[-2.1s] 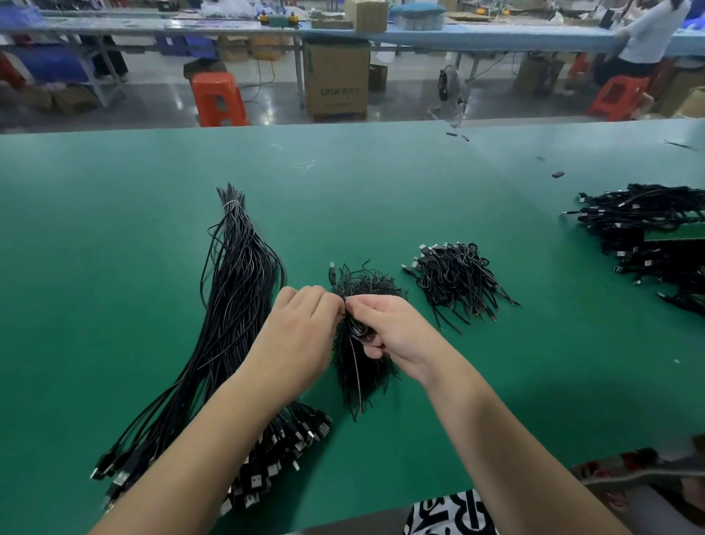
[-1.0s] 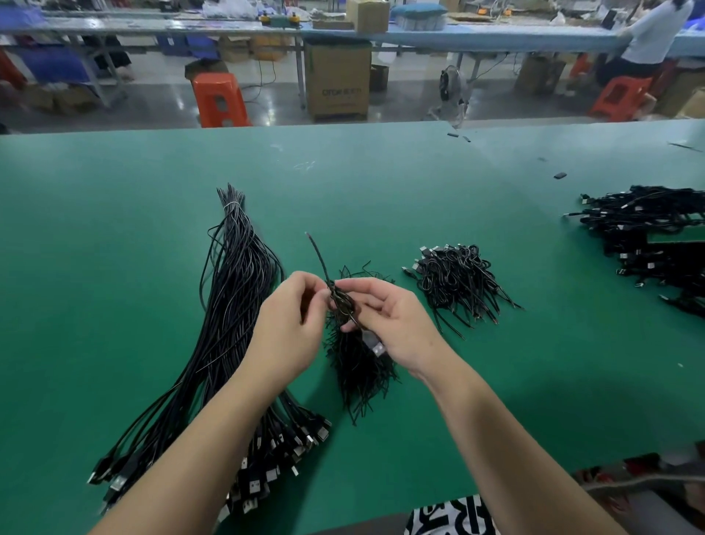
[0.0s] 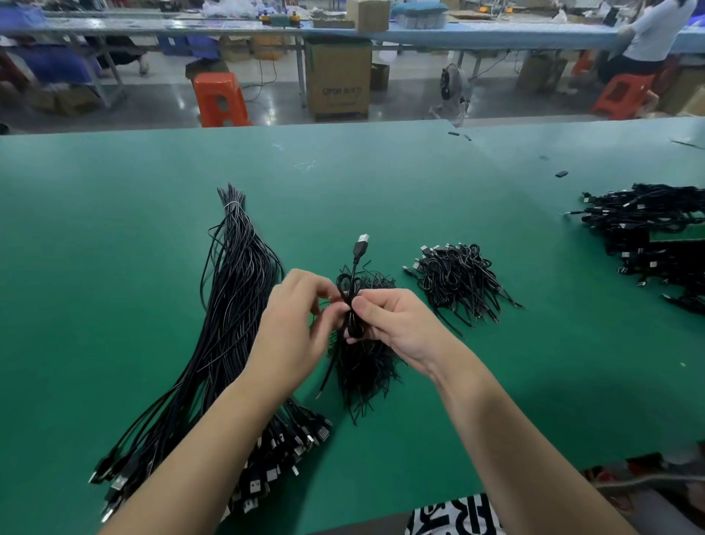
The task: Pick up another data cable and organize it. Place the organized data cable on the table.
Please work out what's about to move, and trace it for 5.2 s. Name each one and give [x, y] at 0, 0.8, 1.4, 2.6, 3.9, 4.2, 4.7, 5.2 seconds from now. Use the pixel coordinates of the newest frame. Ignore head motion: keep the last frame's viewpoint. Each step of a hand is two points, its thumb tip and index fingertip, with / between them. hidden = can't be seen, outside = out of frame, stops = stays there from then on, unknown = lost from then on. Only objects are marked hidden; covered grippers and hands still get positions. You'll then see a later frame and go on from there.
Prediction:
black USB data cable: [351, 303] [436, 267] [463, 260] hidden hidden hidden hidden hidden
black USB data cable: hidden hidden hidden hidden [302, 294] [298, 300] [266, 295] [300, 312]
left hand: [337, 303]/[332, 297] [273, 348]/[268, 330] [263, 353]/[268, 333] [224, 334]/[237, 318] [314, 257]/[331, 257] [309, 265]/[332, 276] [235, 182]/[275, 185] [300, 262]/[335, 255]
right hand: [350, 300]/[335, 308] [424, 263]/[440, 274] [454, 255]/[481, 253] [284, 394]/[293, 360] [300, 283]/[285, 290] [304, 288]/[294, 309] [271, 366]/[260, 387] [293, 287]/[285, 304]

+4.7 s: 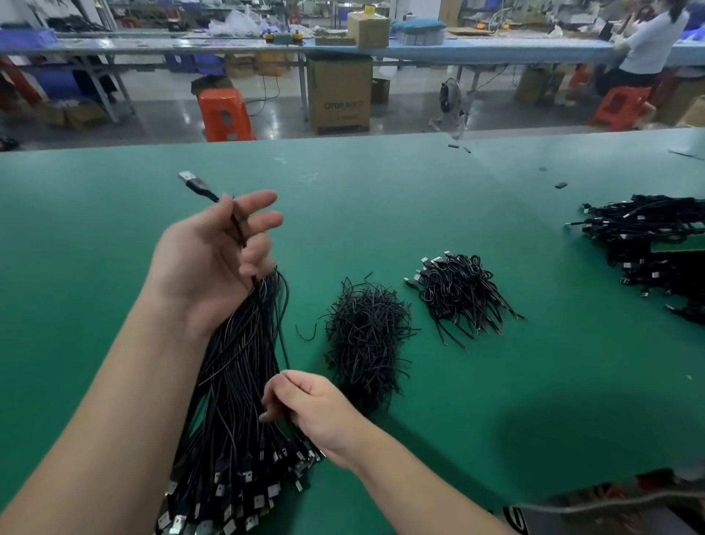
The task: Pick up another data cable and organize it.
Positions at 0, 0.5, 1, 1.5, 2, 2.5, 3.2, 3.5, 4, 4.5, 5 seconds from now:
black USB data cable: [268, 309] [301, 326] [289, 313] [311, 322] [293, 322] [303, 265] [306, 257] [284, 261] [264, 274] [293, 289] [273, 294]
left hand: [238, 199]/[277, 201] [302, 277]/[336, 269] [258, 242]/[308, 239] [305, 341]/[310, 371] [278, 255]/[297, 276] [272, 266]/[297, 266] [286, 279]/[297, 283] [275, 255]/[296, 246] [219, 197]/[245, 200] [292, 278]/[318, 287] [276, 245]/[296, 260]
right hand: [272, 380]/[262, 401] [294, 301]/[287, 318] [298, 322]/[302, 354] [322, 311]/[325, 332] [315, 322]/[325, 337] [325, 284]/[332, 308] [357, 244]/[367, 266] [316, 268]/[328, 294] [328, 300]/[344, 317] [324, 289]/[323, 312] [307, 320]/[296, 330]

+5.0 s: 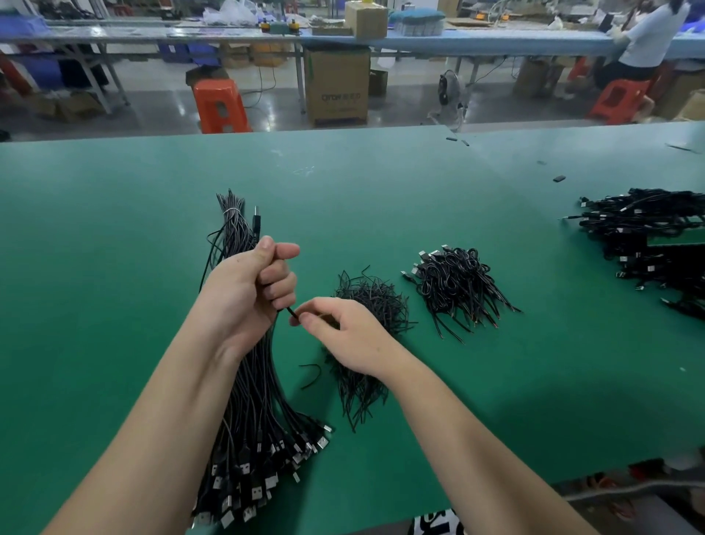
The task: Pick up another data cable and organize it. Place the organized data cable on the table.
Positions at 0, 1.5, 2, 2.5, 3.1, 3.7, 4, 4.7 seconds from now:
black USB data cable: [270, 287] [317, 295] [298, 303] [293, 300] [336, 298] [322, 306] [302, 324] [317, 304]
black twist tie: [315, 375] [315, 375] [315, 375] [315, 375] [314, 368] [292, 298] [310, 293] [312, 298]
left hand: [272, 237]/[293, 253] [307, 279]/[296, 306] [316, 303]/[302, 312] [313, 297]/[302, 317] [315, 361]/[315, 355] [285, 300]/[293, 299] [310, 295]/[307, 304] [301, 310]/[316, 315]
right hand: [303, 313]/[293, 323] [303, 315]/[314, 302] [306, 321]/[304, 322] [300, 314]/[289, 333] [337, 303]/[337, 326] [320, 312]/[322, 333] [302, 334]/[304, 354] [321, 310]/[306, 298]

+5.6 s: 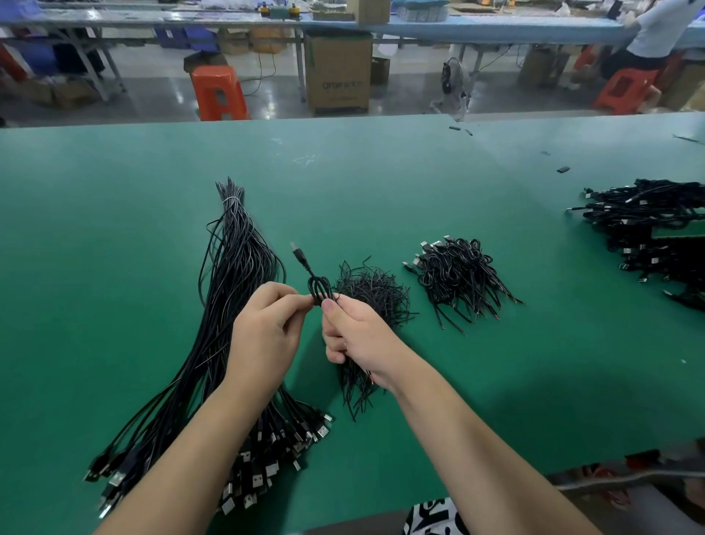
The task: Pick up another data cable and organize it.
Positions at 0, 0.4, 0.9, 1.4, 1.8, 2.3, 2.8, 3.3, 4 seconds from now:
black USB data cable: [324, 296] [330, 315] [313, 315] [320, 314] [317, 304] [322, 308] [327, 305] [328, 312] [322, 302]
left hand: [304, 306]/[307, 301] [304, 304]/[315, 310] [302, 304]/[309, 311] [315, 306]/[313, 306] [313, 307]/[315, 305] [306, 312]/[306, 307] [310, 306]/[313, 301] [316, 313]/[312, 311] [301, 300]/[301, 307]
right hand: [322, 300]/[323, 318] [322, 307]/[324, 326] [304, 323]/[322, 333] [315, 317]/[324, 322] [317, 315]/[328, 322] [317, 322]/[308, 321] [319, 302]/[310, 303] [322, 313]/[315, 316] [326, 312]/[311, 278]

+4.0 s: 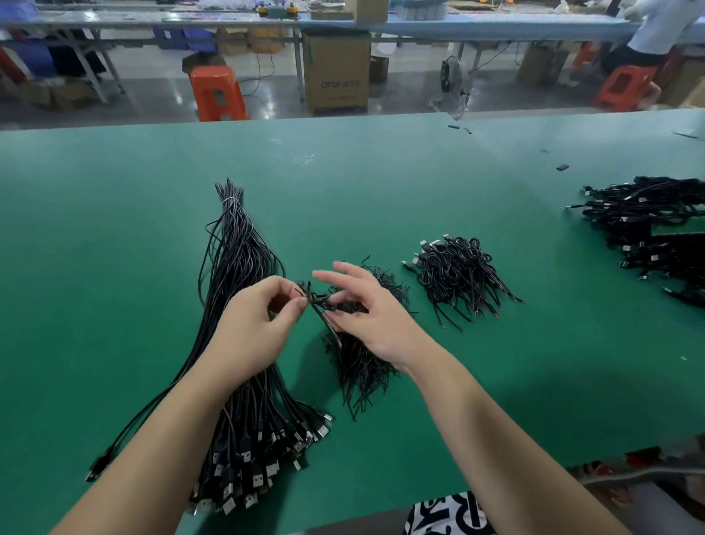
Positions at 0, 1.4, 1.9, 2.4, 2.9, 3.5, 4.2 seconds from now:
black USB data cable: [321, 302] [318, 304] [335, 326] [317, 307] [319, 308] [328, 316] [449, 248]
black twist tie: [310, 299] [306, 303] [310, 304] [313, 305] [318, 304] [327, 315] hidden
left hand: [300, 299]/[300, 307] [298, 304]/[302, 314] [293, 314]/[310, 308] [301, 302]/[300, 310] [304, 304]/[305, 306] [321, 313]/[299, 291] [261, 326]/[250, 305]
right hand: [325, 312]/[310, 277] [316, 314]/[304, 303] [317, 296]/[318, 298] [315, 296]/[313, 313] [317, 303]/[314, 326] [329, 316]/[326, 320] [446, 242]/[456, 240]

